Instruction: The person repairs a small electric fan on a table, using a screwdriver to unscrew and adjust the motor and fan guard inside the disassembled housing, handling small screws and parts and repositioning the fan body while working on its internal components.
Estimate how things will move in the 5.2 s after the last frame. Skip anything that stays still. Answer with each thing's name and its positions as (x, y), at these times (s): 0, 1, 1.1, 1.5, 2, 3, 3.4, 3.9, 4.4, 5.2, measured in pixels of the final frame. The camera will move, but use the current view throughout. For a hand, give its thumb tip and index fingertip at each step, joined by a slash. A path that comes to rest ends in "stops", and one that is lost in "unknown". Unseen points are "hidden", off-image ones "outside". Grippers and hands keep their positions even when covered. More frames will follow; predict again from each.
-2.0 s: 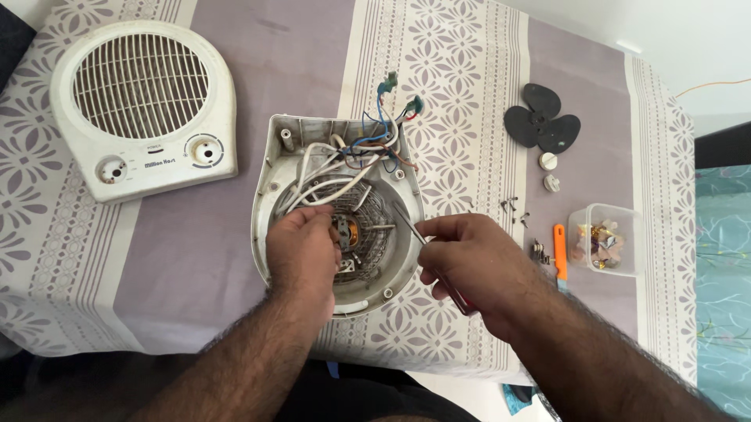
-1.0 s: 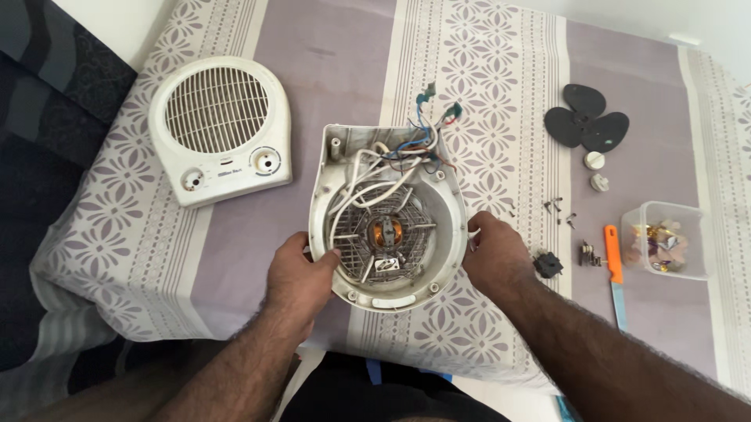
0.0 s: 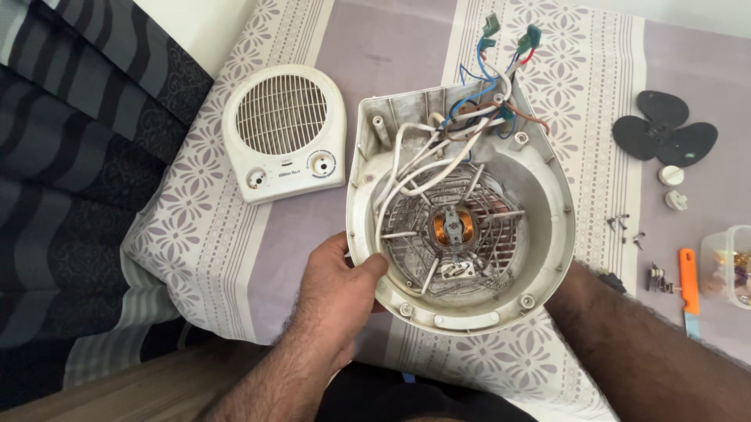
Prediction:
white fan housing with motor and wires: (458, 215) (467, 219) (463, 220) (437, 229) (429, 238) (434, 239) stops
red-handled screwdriver: hidden hidden hidden hidden (526, 254) (556, 277) stops
small metal screw: hidden hidden hidden hidden hidden hidden hidden (376, 192) (542, 200) (485, 228)
left hand: (388, 251)/(390, 246) (390, 258)/(393, 255) (389, 259)/(393, 254) (381, 264)/(379, 252) (376, 268)/(372, 257) (377, 247)/(339, 230) (380, 240)/(338, 222) (380, 208)/(365, 179) (539, 197)/(554, 215) (479, 226)/(486, 227)
right hand: (459, 218)/(456, 208) (497, 207)/(483, 209) (502, 209)/(487, 212) (532, 231)/(518, 235) (519, 231)/(517, 225) (632, 257)/(643, 251) (653, 255)/(650, 249) (633, 224)/(637, 223) (560, 219)/(560, 203) (636, 239)/(644, 225)

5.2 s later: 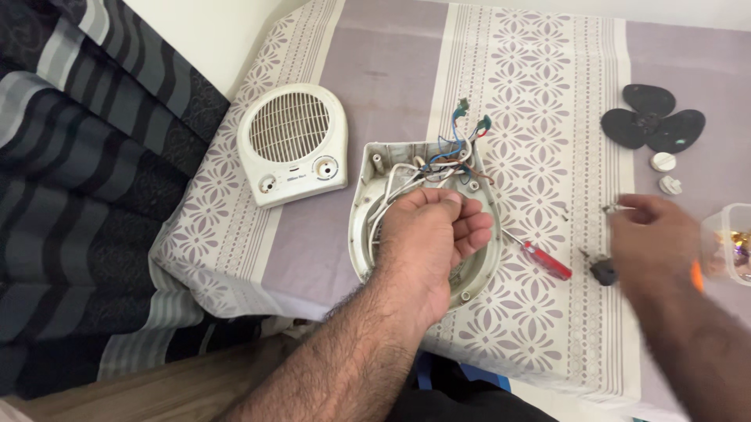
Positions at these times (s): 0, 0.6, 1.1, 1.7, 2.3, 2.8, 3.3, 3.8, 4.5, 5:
small metal screw: (460, 200) (452, 206) (487, 195) (471, 195) (430, 199) (459, 204) (474, 210) (452, 219) (454, 219) (447, 224)
small metal screw: hidden hidden hidden hidden (601, 221) (474, 211) (492, 202) (566, 180) stops
left hand: (454, 198)/(461, 199) (447, 206)/(454, 211) (480, 195)/(488, 195) (465, 197)/(467, 197) (420, 206)/(424, 197) (457, 199)/(463, 207) (465, 212)/(475, 215) (441, 222)/(450, 225) (448, 220)/(456, 226) (442, 226)/(449, 230)
right hand: (618, 215)/(626, 203) (622, 243)/(633, 255) (620, 148)/(627, 138) (605, 153)/(607, 145) (599, 226)/(606, 222) (479, 217)/(484, 205) (500, 209)/(501, 198) (568, 184)/(573, 186) (632, 206)/(634, 196) (619, 198)/(623, 197)

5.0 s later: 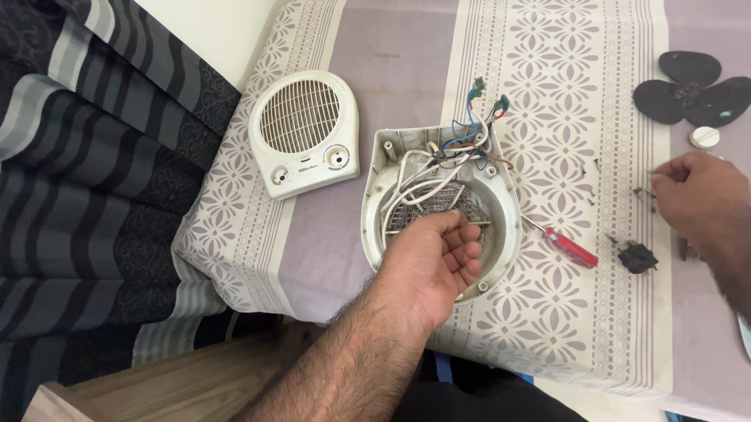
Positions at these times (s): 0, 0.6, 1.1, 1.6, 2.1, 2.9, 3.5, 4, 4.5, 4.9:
red-handled screwdriver: (562, 243) (562, 243) (562, 243) (556, 238) (566, 246) (525, 257) (529, 290) (512, 289) (504, 279) (495, 256)
small metal screw: (461, 215) (543, 177) (513, 180) (501, 194) (464, 194) (437, 215) (442, 222) (447, 230) (449, 228) hidden
left hand: (455, 217)/(463, 221) (542, 177)/(544, 188) (507, 176)/(511, 194) (495, 192)/(501, 206) (452, 204)/(457, 200) (429, 216)/(431, 214) (437, 221)/(442, 216) (442, 228)/(439, 229) (447, 224)/(439, 225) (436, 218)/(428, 215)
right hand: (653, 180)/(657, 179) (561, 197)/(552, 197) (593, 197)/(590, 203) (550, 255)/(560, 235) (565, 246)/(561, 242) (526, 268)/(517, 254) (521, 276)/(505, 246) (472, 261)/(457, 234) (466, 240)/(453, 228) (463, 223)/(451, 213)

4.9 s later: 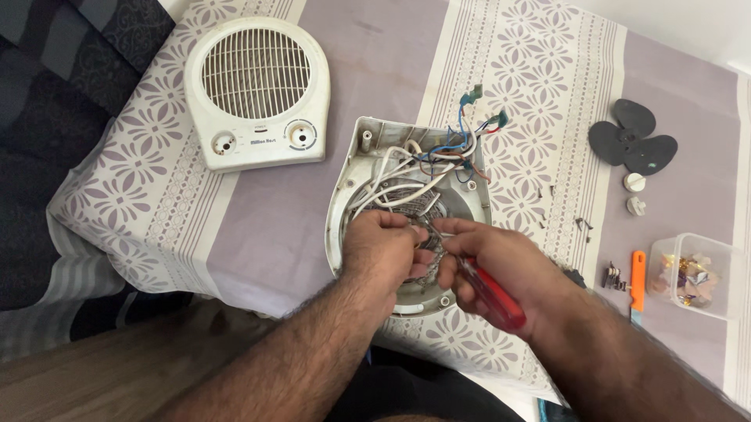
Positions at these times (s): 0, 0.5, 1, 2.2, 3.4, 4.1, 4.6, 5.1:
red-handled screwdriver: (479, 281) (466, 250) (468, 250) (473, 245) (467, 228) (458, 230) (467, 223) (465, 221)
left hand: (420, 231)/(410, 225) (345, 209)/(329, 196) (355, 217)/(323, 186) (374, 234)/(334, 194) (471, 255)/(478, 230) (475, 258)/(459, 237) (470, 253)/(478, 215) (470, 243)/(470, 224)
right hand: (455, 245)/(435, 227) (435, 225)/(421, 220) (438, 227)/(424, 221) (439, 223)/(420, 220) (443, 184)/(409, 181) (440, 174)/(410, 177) (450, 174)/(412, 170) (444, 172)/(414, 173)

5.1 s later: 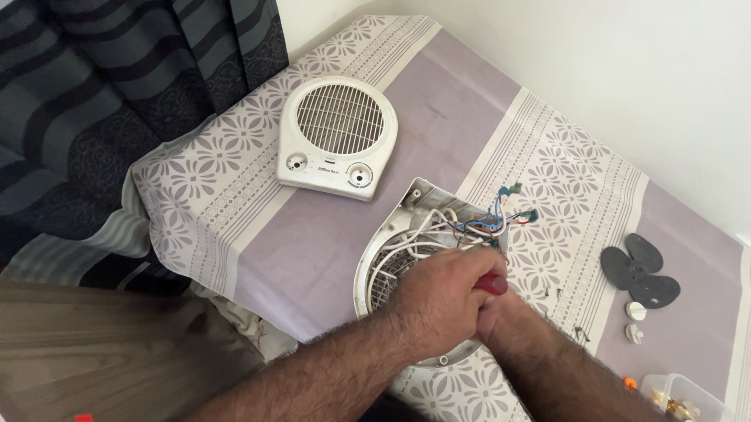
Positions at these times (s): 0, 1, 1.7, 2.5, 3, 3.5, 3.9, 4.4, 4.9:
left hand: (491, 297)/(494, 282) (498, 308)/(488, 265) (494, 301)/(487, 268) (489, 291)/(486, 273) (495, 307)/(483, 259) (483, 295)/(495, 285) (485, 300)/(477, 275) (477, 295)/(491, 264) (485, 289)/(486, 274)
right hand: (473, 241)/(448, 234) (468, 244)/(451, 244) (466, 249)/(449, 240) (465, 252)/(446, 249) (468, 251)/(454, 249) (467, 256)/(449, 252) (462, 253)/(449, 260) (467, 253)/(452, 251) (460, 252)/(444, 257)

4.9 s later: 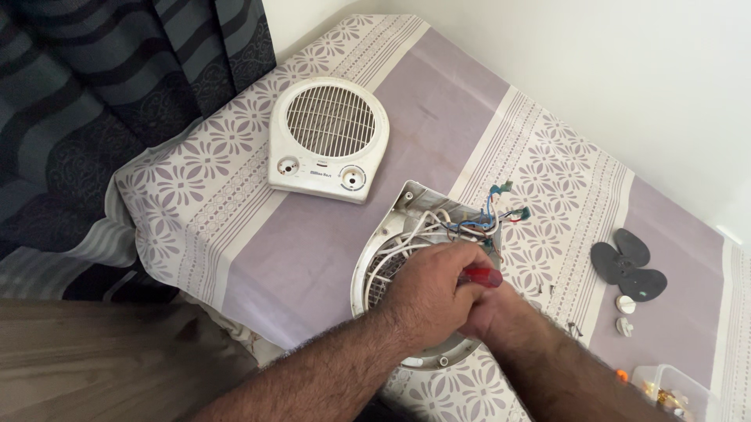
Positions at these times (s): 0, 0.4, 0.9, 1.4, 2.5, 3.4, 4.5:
left hand: (485, 293)/(485, 278) (462, 277)/(479, 262) (474, 278)/(486, 265) (475, 284)/(487, 259) (474, 294)/(465, 265) (479, 295)/(471, 252) (479, 299)/(473, 260)
right hand: (456, 253)/(440, 259) (490, 250)/(474, 266) (475, 285)/(469, 250) (485, 285)/(483, 257) (466, 258)/(496, 291) (476, 268)/(506, 284) (468, 273)/(501, 288)

